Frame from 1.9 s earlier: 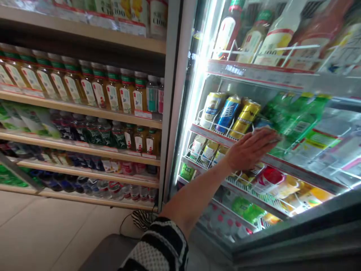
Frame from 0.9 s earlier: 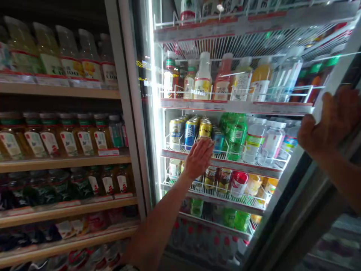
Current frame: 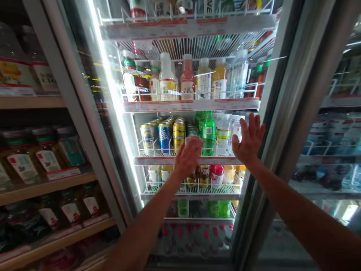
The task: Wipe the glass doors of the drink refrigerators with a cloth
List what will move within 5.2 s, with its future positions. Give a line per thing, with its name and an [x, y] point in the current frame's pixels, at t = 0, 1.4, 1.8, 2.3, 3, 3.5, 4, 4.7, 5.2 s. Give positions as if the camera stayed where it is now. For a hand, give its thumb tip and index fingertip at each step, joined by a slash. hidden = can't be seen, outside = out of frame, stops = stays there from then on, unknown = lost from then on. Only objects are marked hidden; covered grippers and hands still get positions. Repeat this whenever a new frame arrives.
small beige cloth: [193, 142] [150, 132] [175, 136] [150, 125] [177, 122] [183, 120] [200, 120] [120, 119] [108, 120]
left hand: [195, 156]/[202, 145] [159, 145]/[158, 131] [178, 150]/[182, 138] [163, 139]/[160, 124] [182, 137]/[183, 122] [193, 135]/[196, 119] [206, 135]/[209, 118] [145, 127]/[133, 111] [133, 126]/[119, 111]

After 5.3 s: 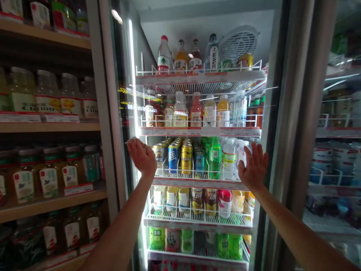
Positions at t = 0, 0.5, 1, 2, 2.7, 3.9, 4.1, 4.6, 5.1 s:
small beige cloth: [132, 142] [147, 136] [129, 147] [152, 163] [182, 165] [177, 150] [229, 151] [228, 168] [234, 175]
left hand: [153, 147]/[145, 135] [168, 146]/[162, 133] [149, 154]/[140, 142] [167, 171]/[161, 160] [184, 178]/[186, 166] [182, 176]/[174, 158] [185, 178]/[172, 158] [185, 178]/[172, 158] [176, 181]/[172, 166]
right hand: [239, 161]/[244, 146] [239, 160]/[245, 146] [240, 160]/[244, 147] [240, 160]/[244, 146] [240, 161]/[245, 147] [177, 169]/[174, 158] [225, 169]/[221, 156] [231, 188]/[229, 174] [227, 191]/[226, 177]

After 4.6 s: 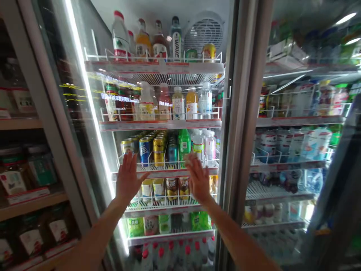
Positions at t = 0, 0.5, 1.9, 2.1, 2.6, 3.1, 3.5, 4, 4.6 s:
small beige cloth: [191, 159] [196, 165] [204, 166] [199, 167] [164, 169] [139, 180] [129, 183] [127, 191] [138, 145]
left hand: [149, 172]/[134, 155] [141, 176]/[134, 162] [138, 189]/[132, 176] [139, 189]/[132, 175] [139, 190]/[136, 174] [120, 194]/[118, 176] [112, 198]/[112, 179] [99, 198]/[106, 181] [104, 194]/[107, 178]
right hand: [193, 177]/[190, 165] [190, 179]/[189, 167] [196, 183]/[196, 170] [190, 182]/[191, 168] [168, 187]/[163, 173] [150, 193]/[141, 181] [142, 192]/[132, 184] [143, 193]/[126, 188] [143, 171]/[129, 161]

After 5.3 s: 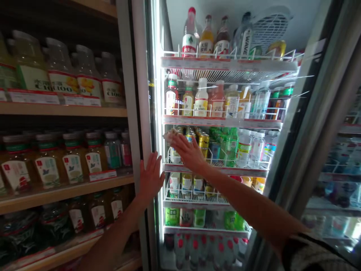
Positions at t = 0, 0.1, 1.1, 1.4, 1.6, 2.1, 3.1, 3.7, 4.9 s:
small beige cloth: [171, 137] [171, 122] [166, 111] [216, 60] [244, 66] [325, 68] [255, 66] [211, 61] [275, 80]
left hand: [161, 171]/[162, 155] [160, 172]/[161, 156] [159, 130]/[159, 112] [173, 116]/[170, 99] [183, 107]/[177, 89] [197, 104]/[184, 84] [196, 100]/[183, 84] [169, 102]/[161, 88] [172, 107]/[164, 90]
right hand: [181, 154]/[169, 145] [179, 150]/[168, 139] [180, 116]/[165, 107] [209, 88]/[203, 70] [241, 91]/[239, 74] [287, 86]/[293, 69] [256, 89]/[252, 72] [218, 83]/[211, 65] [256, 95]/[260, 77]

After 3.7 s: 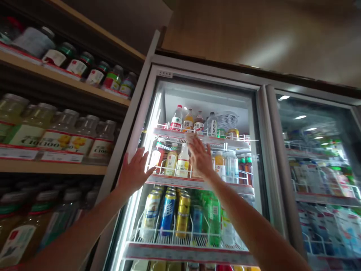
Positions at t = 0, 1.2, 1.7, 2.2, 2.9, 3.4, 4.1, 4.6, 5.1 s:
small beige cloth: [191, 139] [236, 158] [224, 162] [224, 163] [243, 174] [238, 176] [200, 181] [199, 184] [216, 196]
right hand: [196, 154]/[191, 142] [226, 167]/[226, 154] [221, 178]/[219, 164] [226, 181]/[222, 166] [234, 189]/[233, 172] [227, 189]/[225, 172] [205, 202]/[199, 185] [204, 207]/[197, 190] [214, 220]/[210, 200]

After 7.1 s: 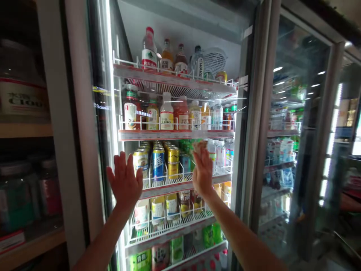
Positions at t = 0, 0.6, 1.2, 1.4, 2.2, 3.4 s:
small beige cloth: [200, 147] [189, 143] [173, 144] [188, 145] [219, 145] [184, 155]
right hand: [200, 165]/[196, 151] [189, 162]/[182, 147] [174, 164]/[167, 149] [186, 165]/[181, 150] [216, 163]/[212, 148] [202, 174]/[201, 159]

